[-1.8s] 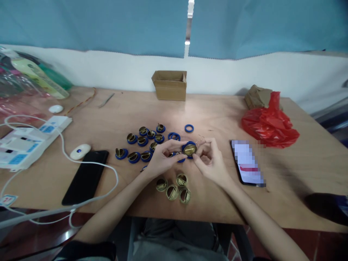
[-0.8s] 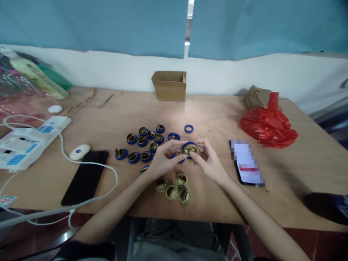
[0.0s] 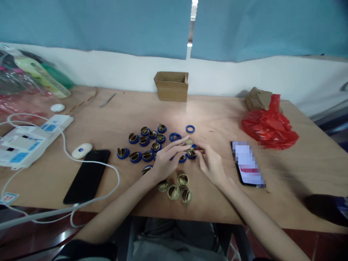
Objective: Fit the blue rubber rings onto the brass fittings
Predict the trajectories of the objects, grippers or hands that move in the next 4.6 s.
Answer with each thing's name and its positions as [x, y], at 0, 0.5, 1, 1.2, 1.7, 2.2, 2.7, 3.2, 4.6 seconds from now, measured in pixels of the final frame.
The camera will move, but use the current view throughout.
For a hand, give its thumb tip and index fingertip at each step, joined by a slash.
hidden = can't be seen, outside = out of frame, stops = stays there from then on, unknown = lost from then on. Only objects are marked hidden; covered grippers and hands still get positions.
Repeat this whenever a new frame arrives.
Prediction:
brass fitting with blue ring: [189, 144] [190, 146] [190, 149] [190, 151] [189, 149] [191, 148] [175, 139] [155, 119] [153, 129]
blue rubber ring: hidden hidden hidden hidden hidden hidden [179, 152] [179, 152] [185, 143]
left hand: [184, 151]/[192, 147] [183, 149]/[185, 147] [184, 152]/[184, 151] [183, 153]/[183, 151] [181, 148]/[184, 148] [187, 152]/[188, 142] [180, 141]/[179, 133] [160, 120]/[154, 125] [160, 188]/[165, 182]
right hand: [196, 152]/[192, 145] [196, 153]/[192, 148] [197, 154]/[193, 151] [197, 155]/[192, 153] [190, 155]/[190, 143] [190, 153]/[190, 143] [187, 157]/[191, 139] [198, 144]/[194, 142] [192, 145]/[184, 139]

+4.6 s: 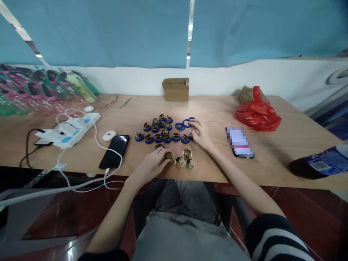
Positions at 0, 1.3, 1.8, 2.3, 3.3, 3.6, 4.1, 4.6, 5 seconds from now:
brass fitting: [169, 157] [185, 195] [184, 194] [184, 197] [184, 198] [185, 199] [186, 202] [187, 201] [186, 206]
blue rubber ring: [186, 123] [183, 201] [183, 198] [183, 202] [183, 200] [185, 200] [186, 201] [186, 201] [186, 205]
left hand: [169, 158]/[172, 155] [183, 200]/[187, 185] [182, 196]/[186, 184] [180, 199]/[180, 179] [182, 199]/[182, 192] [180, 199]/[181, 192] [182, 202]/[180, 196] [181, 202]/[183, 196] [181, 203]/[183, 206]
right hand: [193, 128]/[186, 123] [184, 206]/[180, 189] [185, 204]/[180, 188] [185, 207]/[182, 186] [193, 201]/[180, 187] [193, 200]/[186, 183] [194, 202]/[188, 195] [194, 201]/[187, 192] [194, 204]/[186, 196]

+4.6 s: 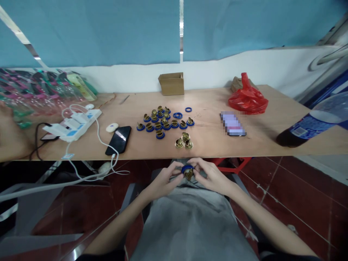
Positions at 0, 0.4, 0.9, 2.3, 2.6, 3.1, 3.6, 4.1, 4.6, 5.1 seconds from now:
brass fitting: [188, 174] [188, 178] [187, 173] [184, 172] [185, 172] [185, 170] [183, 166] [181, 166] [184, 170] [190, 180]
blue rubber ring: [188, 170] [187, 173] [186, 170] [184, 170] [185, 170] [185, 168] [183, 166] [181, 167] [183, 171] [188, 180]
left hand: [183, 175]/[185, 171] [183, 175]/[185, 178] [183, 171]/[185, 176] [183, 178]/[185, 168] [183, 178]/[185, 168] [180, 171]/[184, 168] [183, 177]/[182, 157] [182, 175]/[180, 159] [185, 180]/[185, 163] [189, 191]/[192, 171]
right hand: [195, 172]/[188, 165] [194, 174]/[187, 168] [192, 170]/[186, 164] [190, 175]/[180, 166] [190, 171]/[182, 166] [191, 169]/[187, 169] [191, 172]/[184, 167] [193, 171]/[185, 162] [198, 117]/[198, 115] [190, 118]/[194, 116]

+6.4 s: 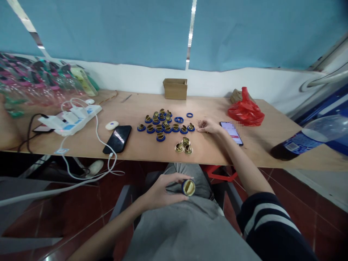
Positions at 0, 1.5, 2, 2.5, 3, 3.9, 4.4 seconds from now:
brass fitting: [189, 188] [183, 176] [184, 177] [183, 178] [183, 178] [183, 185] [183, 186]
blue rubber ring: [187, 188] [181, 176] [183, 177] [183, 178] [183, 178] [183, 183] [182, 185]
left hand: [187, 200]/[191, 179] [186, 188]/[183, 170] [185, 185]/[186, 169] [186, 189]/[186, 171] [185, 190]/[187, 170] [180, 190]/[185, 185] [180, 191]/[187, 186]

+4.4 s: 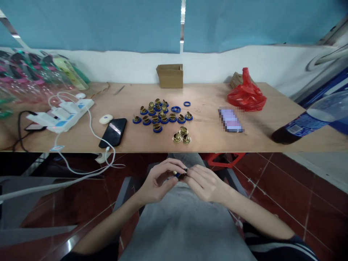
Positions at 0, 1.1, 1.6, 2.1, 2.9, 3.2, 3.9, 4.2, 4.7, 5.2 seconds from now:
brass fitting: [181, 175] [182, 173] [183, 172] [181, 169] [172, 158] [152, 139] stops
blue rubber ring: [180, 174] [181, 171] [183, 170] [184, 170] [172, 160] [153, 139] stops
brass fitting: [177, 138] [177, 138] [177, 138] [177, 138] [177, 138] [177, 138] [177, 137] [173, 132] [177, 131] [183, 146]
blue rubber ring: [177, 109] [177, 109] [177, 109] [177, 109] [177, 109] [177, 109] [177, 107] [175, 95] [176, 118] [182, 141]
left hand: [178, 180]/[184, 174] [179, 176]/[185, 169] [182, 175]/[185, 167] [186, 178]/[184, 163] [176, 163]/[174, 153] [157, 141]/[156, 135] [179, 143]/[178, 135] [175, 138]/[174, 132] [179, 138]/[177, 131] [180, 150]/[183, 142]
right hand: [186, 180]/[184, 183] [185, 180]/[183, 176] [189, 172]/[189, 173] [189, 169]/[190, 172] [194, 159]/[191, 160] [194, 147]/[192, 144] [177, 112]/[177, 111] [177, 107]/[173, 103] [179, 138]/[174, 121] [186, 157]/[180, 140]

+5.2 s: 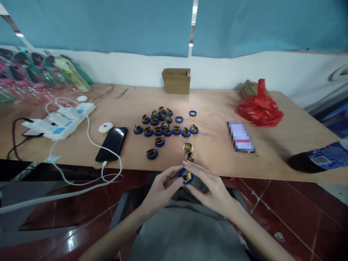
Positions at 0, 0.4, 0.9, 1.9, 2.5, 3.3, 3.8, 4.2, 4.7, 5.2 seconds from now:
brass fitting: [187, 176] [187, 193] [191, 197] [192, 203] [192, 199] [191, 197] [187, 191] [188, 194] [188, 200] [182, 190]
blue rubber ring: [186, 176] [186, 202] [192, 206] [194, 209] [193, 207] [192, 207] [189, 207] [190, 210] [189, 211] [181, 201]
left hand: [183, 179]/[187, 166] [182, 188]/[184, 168] [188, 192]/[189, 178] [186, 192]/[187, 194] [189, 192]/[190, 185] [188, 197]/[194, 182] [185, 186]/[189, 180] [187, 197]/[190, 183] [186, 190]/[183, 191] [187, 194]/[187, 184]
right hand: [189, 184]/[184, 166] [189, 195]/[186, 176] [200, 191]/[194, 180] [199, 194]/[194, 186] [199, 196]/[194, 181] [196, 200]/[194, 180] [197, 193]/[190, 186] [199, 193]/[192, 189] [195, 198]/[189, 194] [190, 197]/[185, 191]

